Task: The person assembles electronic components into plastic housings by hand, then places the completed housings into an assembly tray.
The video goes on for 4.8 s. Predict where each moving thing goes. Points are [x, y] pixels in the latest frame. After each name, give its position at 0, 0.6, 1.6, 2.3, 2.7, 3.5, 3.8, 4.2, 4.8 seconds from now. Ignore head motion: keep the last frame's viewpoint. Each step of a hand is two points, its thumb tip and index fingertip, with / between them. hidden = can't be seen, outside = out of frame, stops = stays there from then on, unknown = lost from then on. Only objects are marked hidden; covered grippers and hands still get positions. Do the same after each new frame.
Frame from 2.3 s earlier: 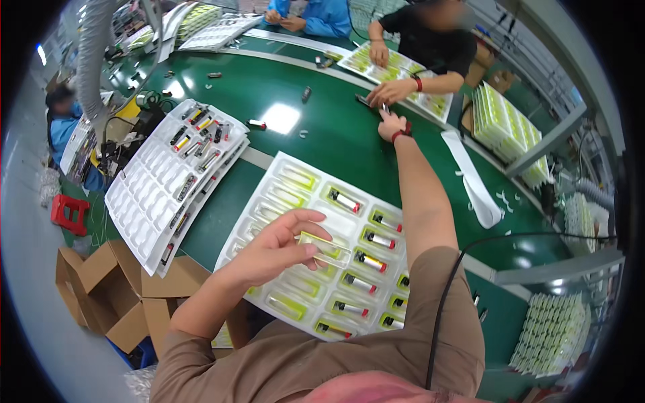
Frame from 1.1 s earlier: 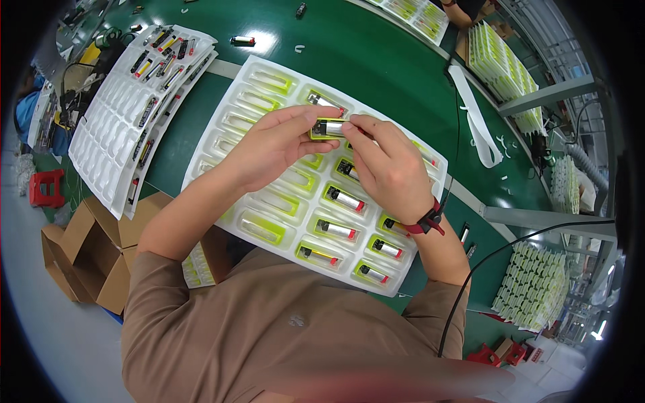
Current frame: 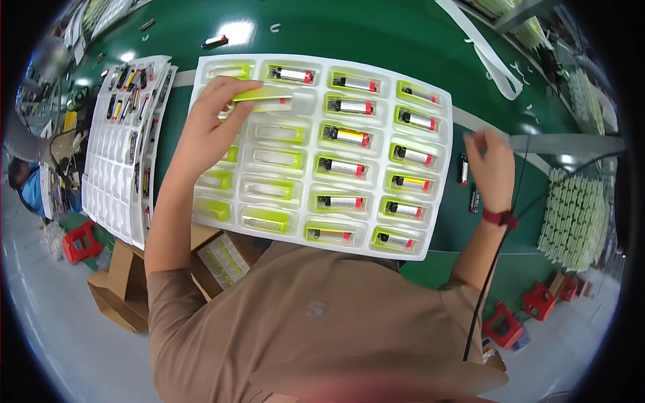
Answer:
lime-green plastic housing: [262, 98] [274, 92] stops
lime-green plastic housing: [279, 132] [281, 133] [305, 112] [307, 110] [315, 123] [282, 129] [271, 132] [271, 132] hidden
lime-green plastic housing: [277, 158] [277, 158] [277, 158] [277, 158] [277, 158] [266, 144] [262, 139] [246, 137] [301, 116]
silver battery component with red cap: [270, 102] [280, 94] stops
silver and yellow battery component with red cap: hidden [480, 135] [315, 111] [317, 111] [302, 118] [281, 129] [274, 132] [274, 132] hidden
silver battery component with red cap: hidden hidden [476, 189] [476, 189] [476, 189] [476, 189] [475, 188] [473, 186] [359, 129]
left hand: [243, 105]/[255, 84] [286, 140]/[289, 121] [294, 118]/[311, 89] [308, 122]/[322, 90] [284, 134]/[306, 102] [277, 170]/[278, 160] [255, 159]/[255, 144] [246, 152]/[234, 97] [289, 110]/[301, 98]
right hand: [469, 140]/[477, 141] [481, 139]/[487, 131] [351, 124]/[345, 112] [347, 134]/[335, 109] [343, 131]/[327, 104] [288, 133]/[294, 126] [475, 160]/[485, 163] [473, 190]/[480, 185] [384, 147]/[372, 129]

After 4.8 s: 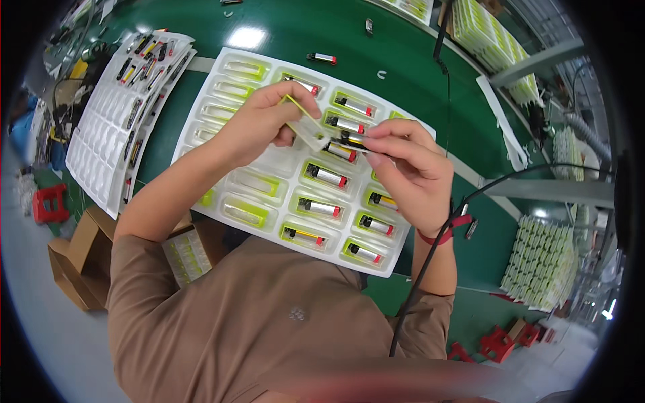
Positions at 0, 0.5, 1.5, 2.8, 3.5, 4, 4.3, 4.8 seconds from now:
lime-green plastic housing: [306, 123] [329, 129] [337, 123] [343, 116] [342, 123] [354, 121] [351, 134] [347, 164]
silver battery component with red cap: [357, 141] [337, 131] [343, 127] [342, 125] [343, 128] [353, 121] [337, 130] [310, 146]
left hand: [297, 116]/[310, 109] [315, 106]/[338, 115] [326, 123]/[337, 111] [331, 119]/[343, 102] [321, 130]/[346, 95] [338, 131]/[361, 104] [330, 142]/[356, 104] [324, 164]/[341, 138]
right hand: [374, 161]/[367, 143] [363, 146]/[356, 135] [351, 136]/[357, 114] [356, 128]/[355, 109] [340, 133]/[343, 103] [349, 123]/[352, 113] [348, 140]/[357, 122] [346, 169]/[350, 149]

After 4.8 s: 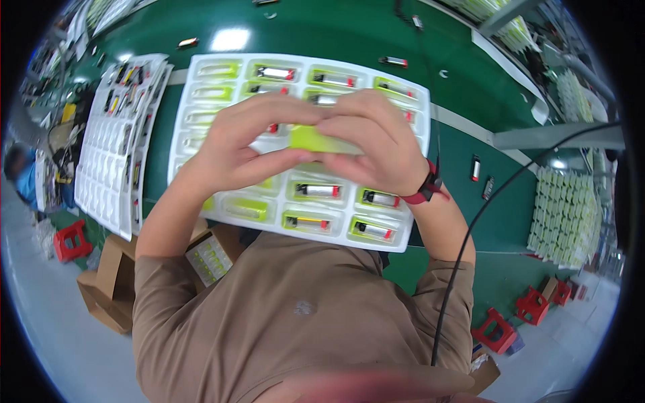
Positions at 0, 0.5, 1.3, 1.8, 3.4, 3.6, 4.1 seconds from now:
lime-green plastic housing: [324, 141] [254, 156] stops
lime-green plastic housing: [262, 183] [262, 183] [257, 169] [276, 125] [307, 117] [311, 120] hidden
silver battery component with red cap: [280, 133] [257, 156] stops
silver battery component with red cap: [393, 61] [401, 62] [348, 107] [304, 128] hidden hidden hidden
left hand: [300, 147]/[310, 115] [244, 152]/[236, 148] [258, 175]/[245, 172] [266, 124]/[265, 95] [290, 134]/[303, 105] [286, 134]/[303, 105] [270, 140]/[296, 121]
right hand: [325, 147]/[318, 125] [406, 66]/[405, 59] [363, 121]/[356, 102] [325, 148]/[321, 123] [333, 123]/[332, 99] [334, 125]/[334, 102] [321, 154]/[321, 133]

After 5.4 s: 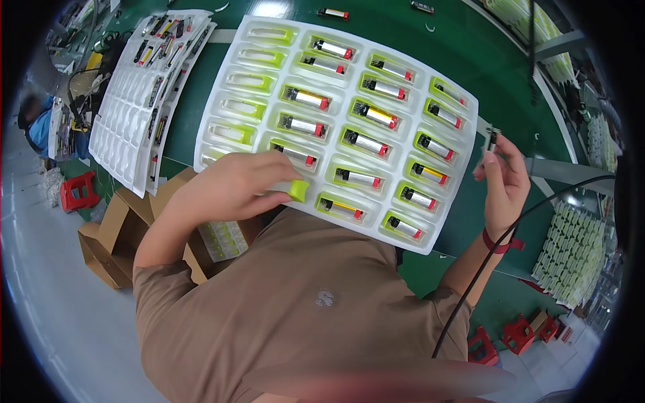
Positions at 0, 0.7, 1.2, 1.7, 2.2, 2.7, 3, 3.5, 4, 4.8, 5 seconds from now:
lime-green plastic housing: [287, 189] [366, 103] [374, 103] [382, 107] [367, 125] [368, 117] [313, 154] [280, 187] stops
lime-green plastic housing: [270, 34] [270, 34] [270, 34] [270, 34] [270, 34] [270, 34] [270, 34] [270, 34] [274, 36] [347, 61] [357, 72]
silver and yellow battery component with red cap: [491, 141] [371, 106] [376, 105] [382, 117] [359, 131] [335, 147] [320, 157] [285, 188] stops
silver and yellow battery component with red cap: [334, 13] [334, 13] [334, 13] [334, 13] [334, 13] [334, 13] [334, 13] [402, 36] [410, 54] [356, 108] [368, 115]
left hand: [281, 196]/[291, 177] [340, 100]/[372, 85] [351, 92]/[381, 86] [368, 113]/[388, 96] [328, 124]/[363, 106] [345, 118]/[365, 96] [295, 152]/[312, 138] [265, 181]/[275, 170] [277, 40]/[267, 32] [345, 88]/[354, 54] [344, 81]/[356, 39]
right hand: [487, 157]/[491, 135] [406, 126]/[401, 109] [405, 130]/[396, 109] [404, 115]/[409, 89] [390, 145]/[379, 113] [391, 140]/[388, 111] [389, 113]/[388, 90] [414, 42]/[414, 37] [421, 73]/[421, 57] [378, 128]/[367, 100] [384, 130]/[379, 106]

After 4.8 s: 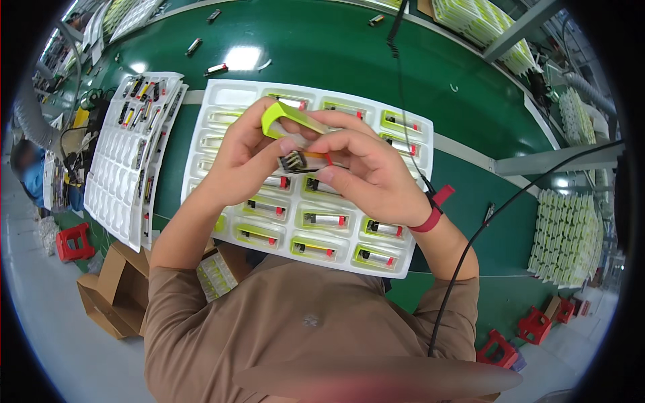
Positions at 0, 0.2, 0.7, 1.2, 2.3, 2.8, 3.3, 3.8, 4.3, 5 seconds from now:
lime-green plastic housing: [292, 121] [300, 130] [309, 130] [315, 129] [314, 146] [319, 150] [241, 86] [227, 96] stops
lime-green plastic housing: [224, 118] [224, 118] [224, 118] [224, 118] [224, 118] [224, 118] [224, 118] [224, 118] [231, 115] [299, 158]
silver and yellow battery component with red cap: [305, 161] [313, 165] [311, 131] [315, 130] [320, 134] [276, 105] [245, 86] [230, 96] stops
silver battery component with red cap: [489, 213] [489, 213] [489, 213] [489, 213] [489, 213] [489, 213] [474, 194] [450, 165] [404, 122] [365, 150]
left hand: [293, 146]/[296, 114] [293, 139]/[298, 99] [288, 140]/[316, 114] [297, 136]/[321, 110] [292, 153]/[316, 129] [268, 137]/[283, 120] [229, 97]/[237, 81] [225, 88]/[228, 83] [236, 125]/[224, 120] [302, 141]/[320, 133]
right hand: [323, 177]/[311, 155] [332, 177]/[324, 156] [350, 141]/[344, 127] [354, 144]/[345, 130] [346, 156]/[338, 136] [329, 167]/[331, 151] [474, 176]/[485, 167] [490, 205]/[495, 201] [424, 130]/[414, 109] [377, 169]/[381, 157]

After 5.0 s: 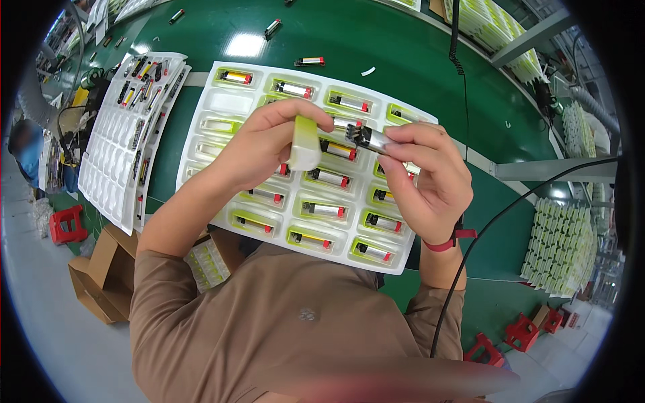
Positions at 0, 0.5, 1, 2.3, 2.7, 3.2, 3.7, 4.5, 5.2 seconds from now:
lime-green plastic housing: [304, 143] [338, 137] [346, 142] [349, 137] [345, 141] [348, 143] [349, 143] [347, 133] [347, 131]
silver battery component with red cap: [373, 140] [357, 142] [350, 141] [354, 140] [353, 144] [351, 142] [352, 143] hidden hidden
left hand: [306, 128]/[326, 120] [318, 120]/[344, 120] [325, 124]/[353, 126] [331, 147]/[355, 121] [325, 148]/[360, 125] [322, 140]/[360, 128] [324, 138]/[361, 128] [329, 143]/[344, 122] [324, 135]/[348, 114]
right hand: [384, 161]/[389, 149] [377, 165]/[372, 155] [374, 159]/[365, 146] [367, 155]/[368, 140] [367, 159]/[369, 142] [373, 158]/[370, 146] [377, 158]/[371, 147] [361, 147]/[368, 126] [362, 144]/[367, 124]

